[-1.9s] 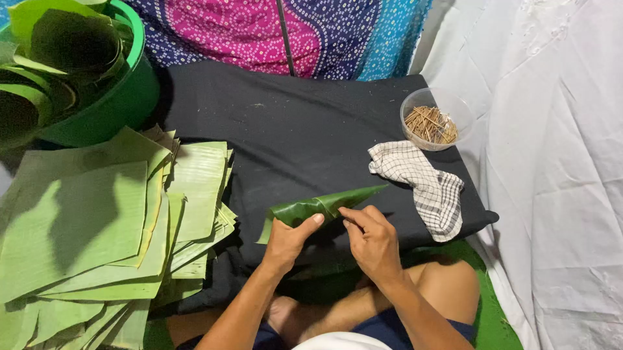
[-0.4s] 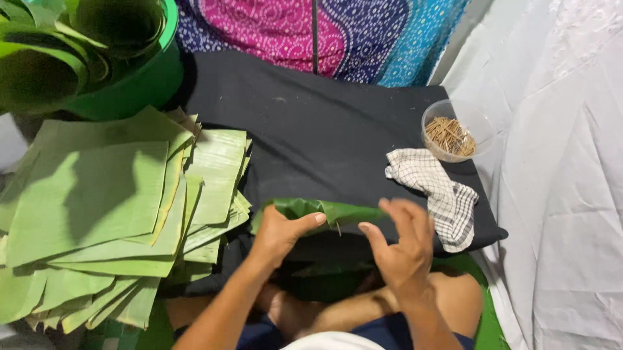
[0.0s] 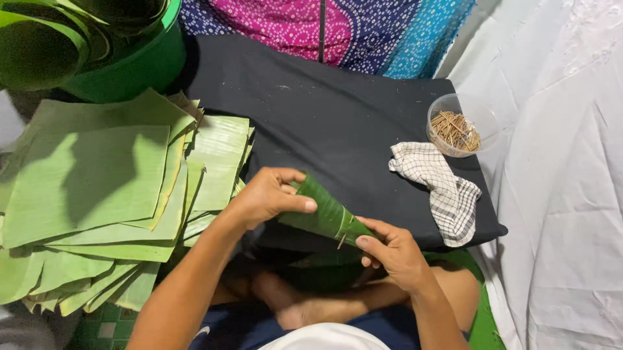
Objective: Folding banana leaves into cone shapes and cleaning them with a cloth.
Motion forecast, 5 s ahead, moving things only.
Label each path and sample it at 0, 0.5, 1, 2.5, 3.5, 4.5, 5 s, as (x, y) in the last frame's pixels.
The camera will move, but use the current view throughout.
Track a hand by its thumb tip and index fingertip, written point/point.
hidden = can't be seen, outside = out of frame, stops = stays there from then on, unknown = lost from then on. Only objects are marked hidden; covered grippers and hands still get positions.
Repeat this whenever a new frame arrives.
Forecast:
pinned banana leaf cone: (324, 214) (327, 178) (339, 196) (348, 243) (319, 205) (329, 211) (325, 216)
left hand: (313, 204)/(317, 191) (333, 212)/(305, 178) (359, 250)/(334, 209) (321, 252)/(340, 228) (325, 242)/(312, 186) (302, 200)/(340, 204) (334, 241)/(304, 181)
right hand: (359, 240)/(351, 221) (356, 236)/(360, 215) (346, 254)/(351, 233) (358, 261)/(358, 238) (346, 273)/(363, 201) (329, 246)/(355, 204) (337, 246)/(358, 212)

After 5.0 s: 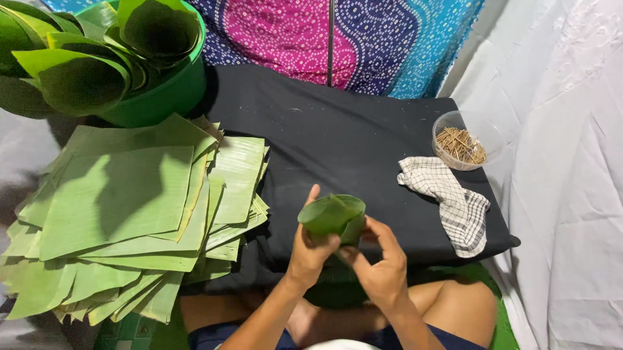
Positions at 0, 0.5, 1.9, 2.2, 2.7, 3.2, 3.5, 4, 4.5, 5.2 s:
pinned banana leaf cone: (333, 220) (332, 238) (321, 199) (325, 200) (342, 261) (377, 202) (359, 205) (324, 196) (245, 140) outside
left hand: (342, 242)/(312, 189) (357, 266)/(316, 195) (327, 212)/(337, 196) (333, 247)/(342, 222) (336, 272)/(351, 237) (352, 247)/(357, 225) (356, 261)/(337, 205) (312, 254)/(297, 202) (212, 210)/(164, 143) outside
right hand: (345, 249)/(364, 215) (349, 261)/(372, 242) (347, 254)/(357, 225) (352, 258)/(359, 228) (348, 271)/(350, 242) (367, 248)/(370, 223) (359, 248)/(363, 220) (338, 244)/(337, 212) (268, 187)/(263, 162) outside

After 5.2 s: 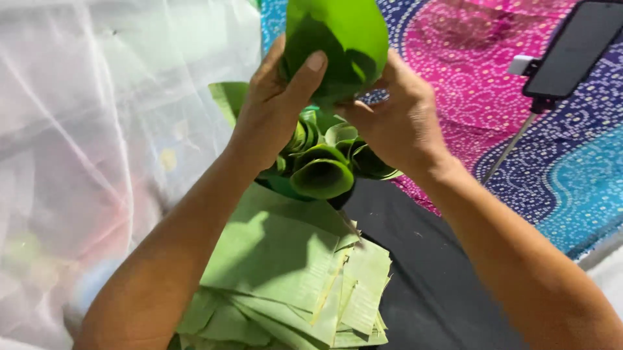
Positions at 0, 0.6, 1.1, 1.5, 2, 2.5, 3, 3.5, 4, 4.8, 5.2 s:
pinned banana leaf cone: (336, 49) (350, 88) (333, 103) (329, 111) (336, 109) (325, 111) (329, 109) (329, 109) (329, 109) (329, 109) hidden
banana leaf sheet: (273, 251) (273, 251) (273, 251) (273, 251) (273, 251) (273, 251) (273, 251) (281, 237) (278, 241) (301, 244) (453, 314)
left hand: (314, 61)/(316, 34) (331, 97)/(338, 77) (308, 110)/(322, 95) (321, 114)/(329, 106) (318, 100)/(323, 80) (308, 120)/(310, 107) (249, 189)/(247, 178) (231, 221)/(221, 207) (226, 223)/(215, 205) (246, 228)/(241, 221) (385, 283)/(382, 264)
right hand: (334, 101)/(345, 58) (354, 118)/(358, 96) (349, 124)/(348, 80) (344, 137)/(330, 116) (361, 124)/(360, 125) (356, 152)/(352, 138) (370, 245)/(369, 236) (335, 246)/(338, 237) (329, 248)/(333, 238) (362, 262)/(360, 256) outside/(509, 342)

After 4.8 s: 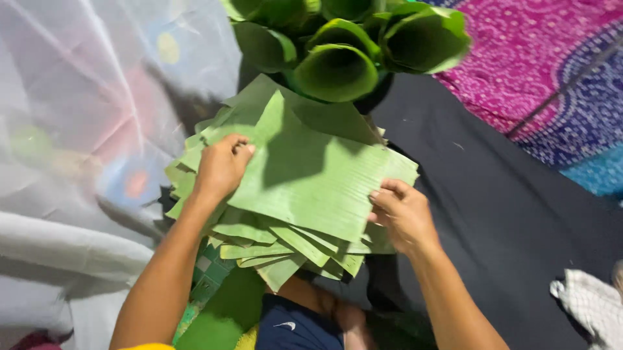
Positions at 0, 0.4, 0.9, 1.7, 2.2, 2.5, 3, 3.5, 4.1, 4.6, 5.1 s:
banana leaf sheet: (307, 170) (500, 263) (588, 313) outside (524, 319) (506, 308) (519, 303) (520, 302) (523, 294) (519, 299) (539, 303)
white checkered cloth: (592, 306) (592, 306) (592, 306) (592, 306) (592, 306) (592, 306) (592, 306) (592, 306) outside outside (474, 270)
left hand: (252, 150)/(247, 142) (397, 216)/(398, 196) (422, 273)/(408, 245) (416, 290)/(428, 253) (461, 257)/(470, 226) (462, 287)/(467, 261) (484, 277)/(487, 250) (493, 290)/(496, 257) (434, 241)/(434, 213) (433, 222)/(427, 215) (424, 222)/(428, 214)
right hand: (375, 193)/(374, 186) (530, 296)/(530, 284) outside outside outside/(536, 326) (543, 329)/(540, 298) (542, 321)/(556, 292) (541, 316)/(548, 290) (592, 335)/outside outside (431, 254)/(447, 230)

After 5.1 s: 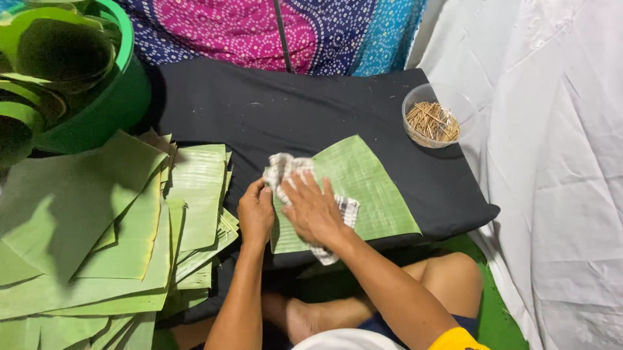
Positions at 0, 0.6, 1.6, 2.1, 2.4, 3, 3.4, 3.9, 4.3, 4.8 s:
banana leaf sheet: (346, 197) (325, 199) (343, 195) (332, 205) (341, 195) (328, 196) (333, 191) (339, 219) (337, 207) (341, 199)
white checkered cloth: (307, 202) (398, 179) (306, 214) (397, 184) (297, 204) (413, 178) (422, 188) stops
left hand: (266, 189)/(267, 178) (261, 183)/(262, 176) (284, 225)/(281, 211) (285, 227)/(283, 211) (284, 226)/(281, 210) (280, 222)/(262, 197) (273, 226)/(283, 230) (269, 208)/(286, 203) (332, 219)/(327, 191) (336, 198)/(327, 179)
right hand: (285, 209)/(286, 181) (395, 168)/(395, 150) (295, 213)/(292, 190) (392, 171)/(392, 154) (289, 202)/(288, 182) (427, 165)/(418, 151) (419, 162)/(422, 147) (386, 193)/(381, 173) (377, 191)/(380, 163) (374, 191)/(375, 164)

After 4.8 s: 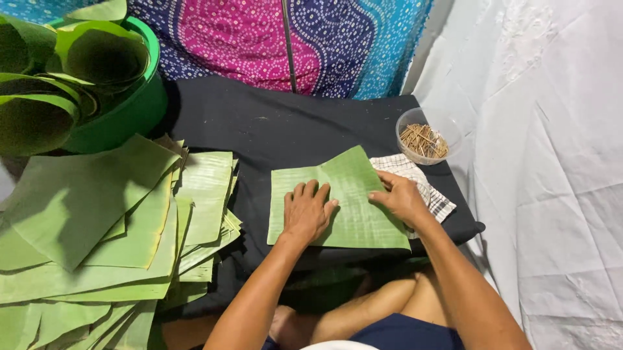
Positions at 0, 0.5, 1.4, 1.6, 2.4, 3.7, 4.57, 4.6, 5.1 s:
banana leaf sheet: (339, 204) (330, 213) (329, 213) (328, 212) (320, 225) (338, 184) (346, 172) (346, 172) (334, 191)
left hand: (335, 202)/(327, 185) (315, 180)/(316, 174) (317, 195)/(332, 170) (317, 194)/(331, 172) (306, 202)/(316, 195) (329, 197)/(328, 177) (344, 219)/(332, 192) (344, 221)/(334, 194) (335, 229)/(337, 220)
right hand: (370, 197)/(371, 172) (377, 216)/(350, 196) (377, 216)/(351, 199) (374, 215)/(365, 179) (368, 237)/(356, 224) (370, 240)/(381, 199) (347, 203)/(353, 181) (348, 201)/(354, 180) (342, 221)/(349, 188)

